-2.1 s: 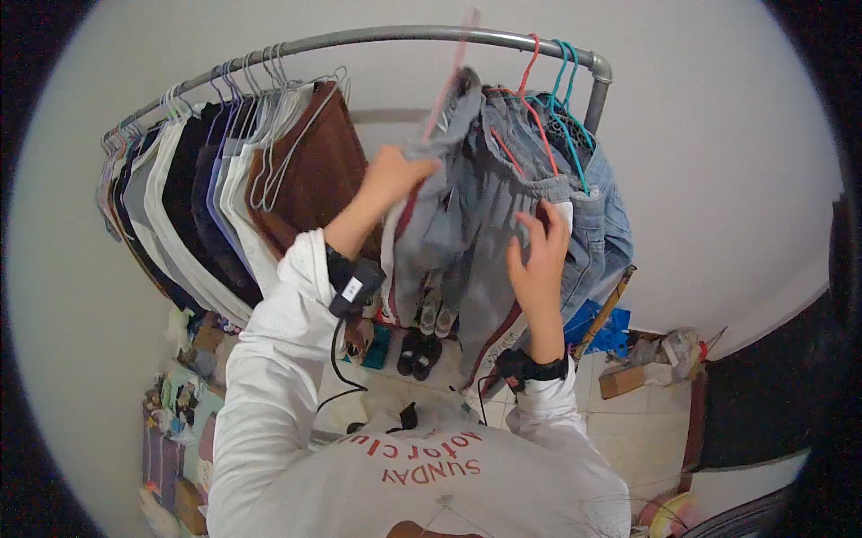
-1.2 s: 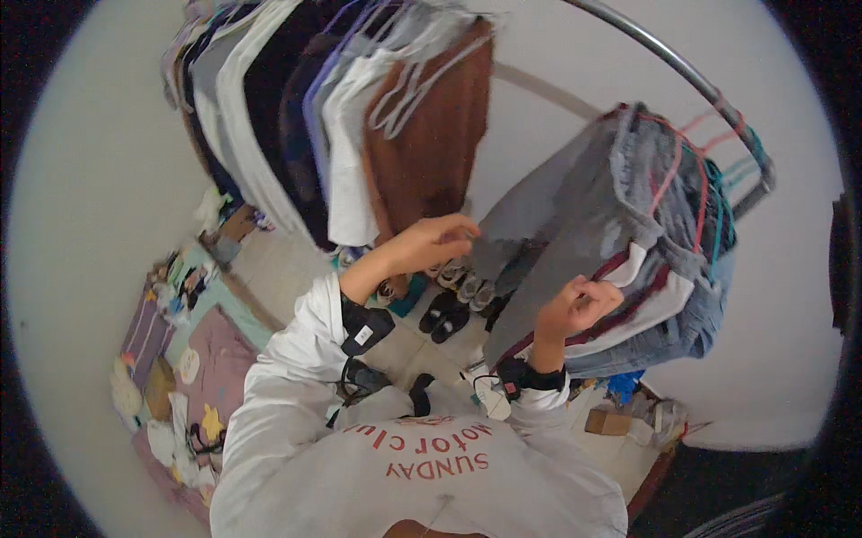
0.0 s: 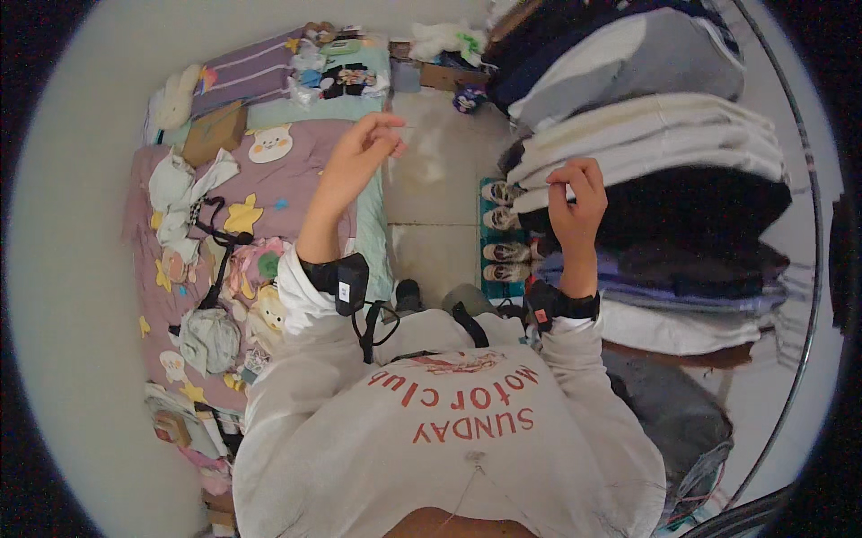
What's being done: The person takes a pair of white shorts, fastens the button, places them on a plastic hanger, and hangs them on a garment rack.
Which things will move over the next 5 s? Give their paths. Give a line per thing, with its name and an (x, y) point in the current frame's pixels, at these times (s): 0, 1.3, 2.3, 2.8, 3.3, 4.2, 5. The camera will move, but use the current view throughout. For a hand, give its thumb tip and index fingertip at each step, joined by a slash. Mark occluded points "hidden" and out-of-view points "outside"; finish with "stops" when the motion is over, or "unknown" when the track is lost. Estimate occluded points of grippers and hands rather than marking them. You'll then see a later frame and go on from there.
left hand: (388, 137)/(398, 125) (300, 100)/(297, 97) (264, 155)/(259, 154) (296, 146)/(289, 146) (247, 167)/(243, 166) (229, 197)/(228, 196) (222, 210)/(223, 211)
right hand: (557, 182)/(555, 177) (381, 32)/(374, 32) (315, 57)/(308, 62) (314, 49)/(309, 53) (274, 50)/(268, 55) (250, 91)/(244, 98) (218, 151)/(217, 155)

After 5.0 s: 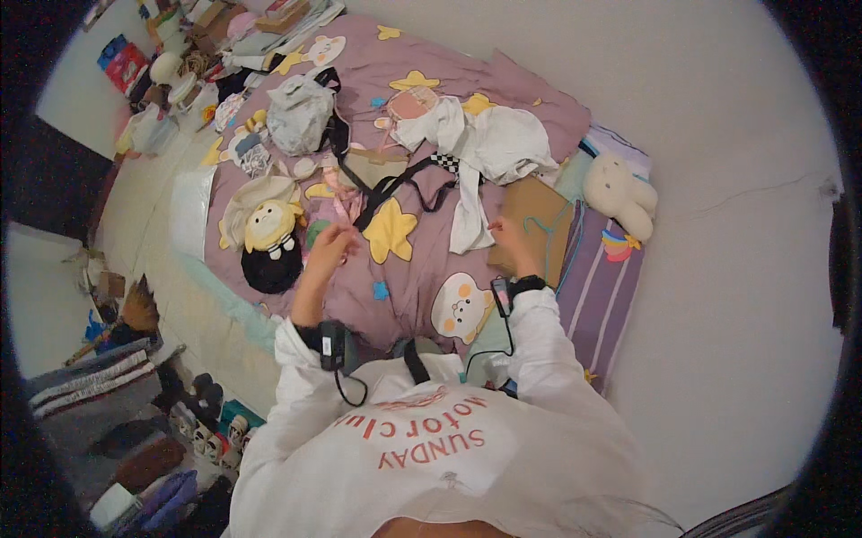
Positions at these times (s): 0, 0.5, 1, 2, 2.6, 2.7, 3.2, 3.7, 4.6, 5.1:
white denim pants: (488, 145) (488, 145) (488, 145) (488, 145) (499, 159) (503, 170) (497, 210) (460, 199) (452, 218) (433, 222)
left hand: (347, 238)/(351, 236) (348, 255)/(349, 252) (344, 244)/(344, 240) (333, 257)/(333, 252) (407, 240)/(408, 238) (443, 248)/(441, 251) (488, 270)/(482, 265) (396, 304)/(402, 295) (399, 281)/(400, 275) (363, 294)/(364, 294)
right hand: (490, 230)/(488, 225) (475, 248)/(473, 237) (473, 239)/(472, 234) (472, 233)/(481, 234) (494, 245)/(494, 244) (507, 266)/(507, 266) (480, 332)/(479, 332) (467, 243)/(468, 253) (482, 264)/(483, 259) (484, 259)/(490, 253)

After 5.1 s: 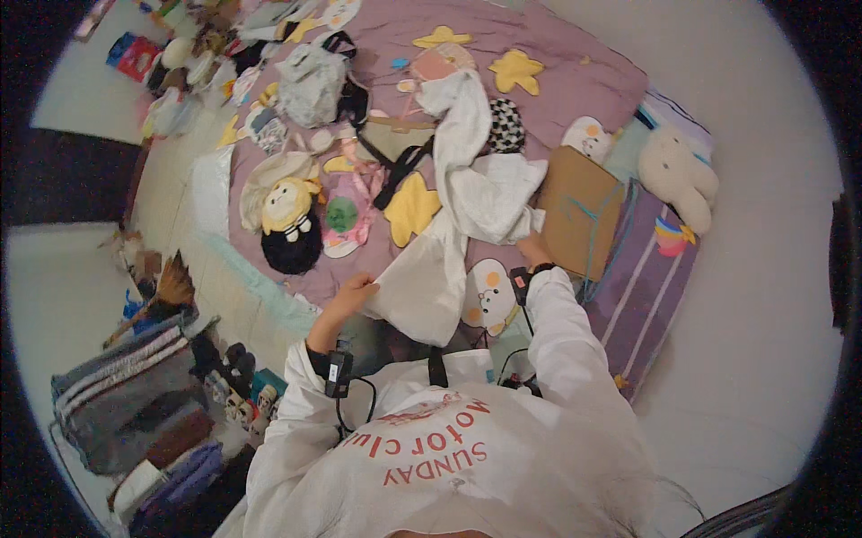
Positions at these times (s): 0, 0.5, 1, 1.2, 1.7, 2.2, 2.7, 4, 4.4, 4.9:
white denim pants: (465, 204) (463, 210) (462, 241) (466, 247) (469, 246) (470, 249) (489, 249) (461, 177) (441, 116) (450, 166)
left hand: (378, 286)/(381, 285) (401, 269)/(405, 270) (460, 261)/(445, 251) (442, 277)/(443, 250) (437, 281)/(449, 283) (440, 231)/(451, 210) (489, 249)/(489, 203) (405, 74)/(407, 50) unknown
right hand: (525, 244)/(532, 238) (508, 254)/(515, 251) (461, 306)/(457, 299) (446, 316)/(435, 307) (496, 268)/(513, 244) (504, 261)/(507, 246) (527, 262)/(535, 257) (495, 243)/(510, 229) (635, 184)/(619, 166) (708, 235)/(697, 209)

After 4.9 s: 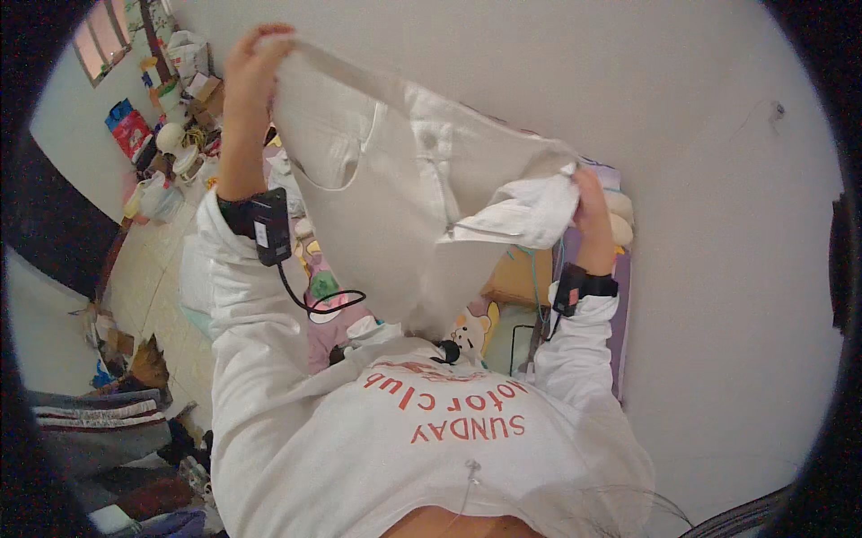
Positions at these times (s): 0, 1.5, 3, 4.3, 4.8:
white denim pants: (411, 202) (412, 274) (388, 281) (369, 284) (373, 279)
teal plastic hanger: (539, 269) (539, 269) (545, 310) (475, 223) (500, 227)
left hand: (283, 46)/(287, 32) (373, 255)/(378, 253) (369, 269)/(373, 267) (350, 254)/(358, 258) (385, 255)/(395, 247)
right hand: (570, 169)/(559, 162) (524, 281)/(533, 276) (544, 324)/(547, 330) (498, 240)/(486, 265) (525, 255)/(512, 273)

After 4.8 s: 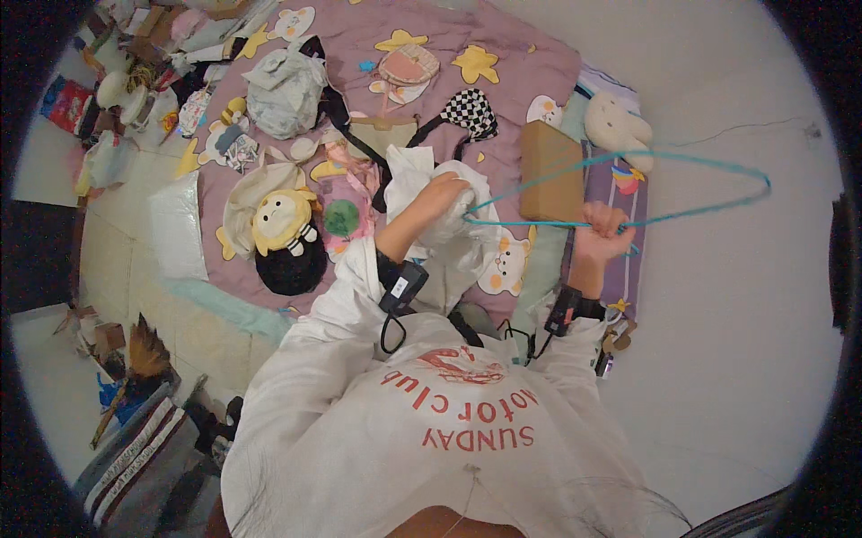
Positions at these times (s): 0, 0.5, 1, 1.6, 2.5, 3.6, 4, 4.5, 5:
white denim pants: (448, 226) (467, 233) (475, 242) (485, 238) (449, 223) (419, 221) (449, 222) (458, 244) (431, 247)
teal plastic hanger: (620, 192) (632, 248) (559, 228) (546, 217) (502, 198) (467, 151) (522, 169) (520, 207) (424, 213)
left hand: (463, 196)/(473, 186) (486, 196)/(497, 191) (490, 171)/(490, 180) (478, 145)/(486, 134) (399, 115)/(410, 101) (369, 165)/(363, 144) (372, 164)/(377, 136) (402, 200)/(398, 190) (370, 206)/(359, 206)
right hand: (633, 222)/(619, 237) (636, 246)/(626, 251) (588, 219)/(578, 225) (582, 234)/(568, 239) (540, 217)/(536, 232) (478, 149)/(485, 145) (531, 168)/(531, 174) (516, 203)/(518, 214) (541, 261)/(540, 260)

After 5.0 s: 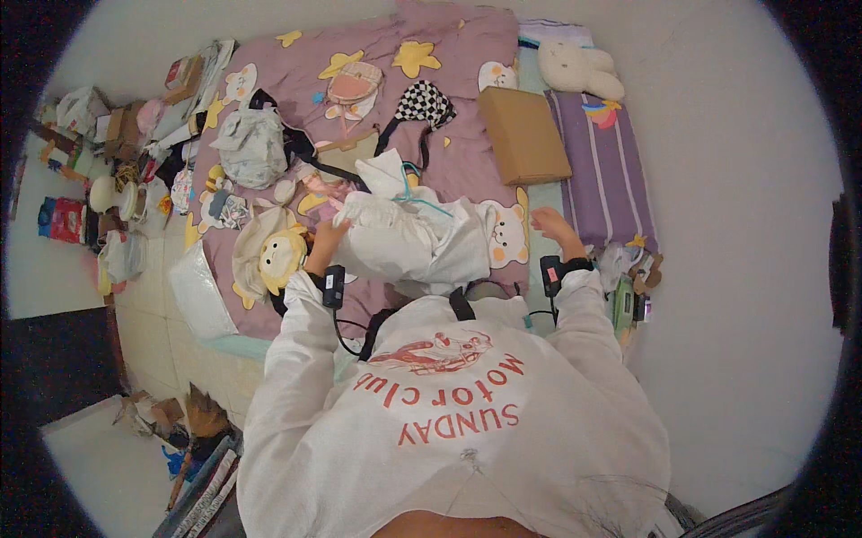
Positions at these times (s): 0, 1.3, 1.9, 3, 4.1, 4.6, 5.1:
white denim pants: (418, 239) (406, 258) (403, 258) (410, 269) (407, 263) stops
left hand: (345, 221)/(339, 225) (348, 275)/(334, 271) (428, 284)/(418, 281) stops
right hand: (530, 217)/(531, 216) (434, 260)/(436, 260) (433, 263)/(432, 258) (430, 277)/(441, 285) (426, 259)/(424, 268) stops

